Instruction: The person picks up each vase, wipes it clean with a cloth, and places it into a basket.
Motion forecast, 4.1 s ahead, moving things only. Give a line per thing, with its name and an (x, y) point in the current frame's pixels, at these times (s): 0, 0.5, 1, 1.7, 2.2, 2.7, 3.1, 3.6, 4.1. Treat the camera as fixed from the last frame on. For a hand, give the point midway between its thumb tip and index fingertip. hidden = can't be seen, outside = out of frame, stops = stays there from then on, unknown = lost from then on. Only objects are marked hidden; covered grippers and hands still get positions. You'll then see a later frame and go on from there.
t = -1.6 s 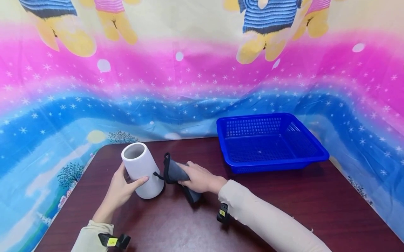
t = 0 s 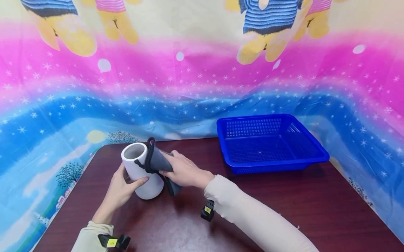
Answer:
dark gray cloth: (162, 165) (163, 167) (163, 170) (164, 173) (166, 176) (167, 178) (171, 184) (172, 187) (175, 191)
right hand: (158, 162) (159, 166) (160, 168) (162, 173) (164, 175) (164, 177) (169, 182) (170, 187) (173, 190)

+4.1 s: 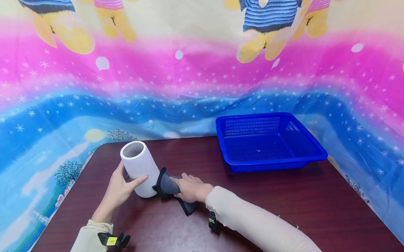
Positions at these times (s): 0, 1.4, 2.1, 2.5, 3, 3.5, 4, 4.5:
dark gray cloth: (174, 189) (180, 191) (187, 189) (193, 188) (197, 188) (207, 189) (219, 192) (220, 194)
right hand: (172, 188) (178, 191) (184, 188) (188, 188) (194, 188) (205, 188) (216, 192) (213, 196)

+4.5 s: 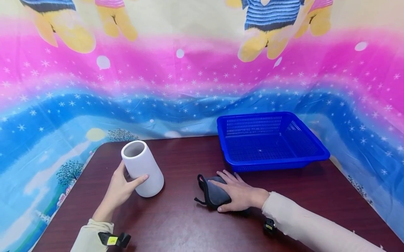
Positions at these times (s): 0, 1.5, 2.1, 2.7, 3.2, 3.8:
right hand: (214, 195) (215, 193) (232, 189) (254, 168) (278, 161) (287, 163)

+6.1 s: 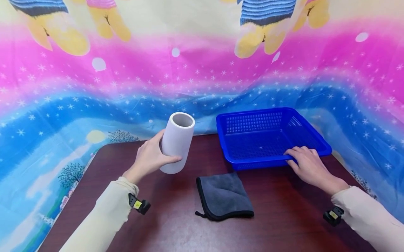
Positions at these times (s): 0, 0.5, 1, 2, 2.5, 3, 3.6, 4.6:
white ceramic vase: (177, 143) (191, 137) (206, 131) (232, 122) (244, 122) (256, 127) (266, 132) (266, 141)
left hand: (178, 143) (191, 137) (207, 132) (233, 121) (244, 123) (255, 128) (263, 134) (264, 142)

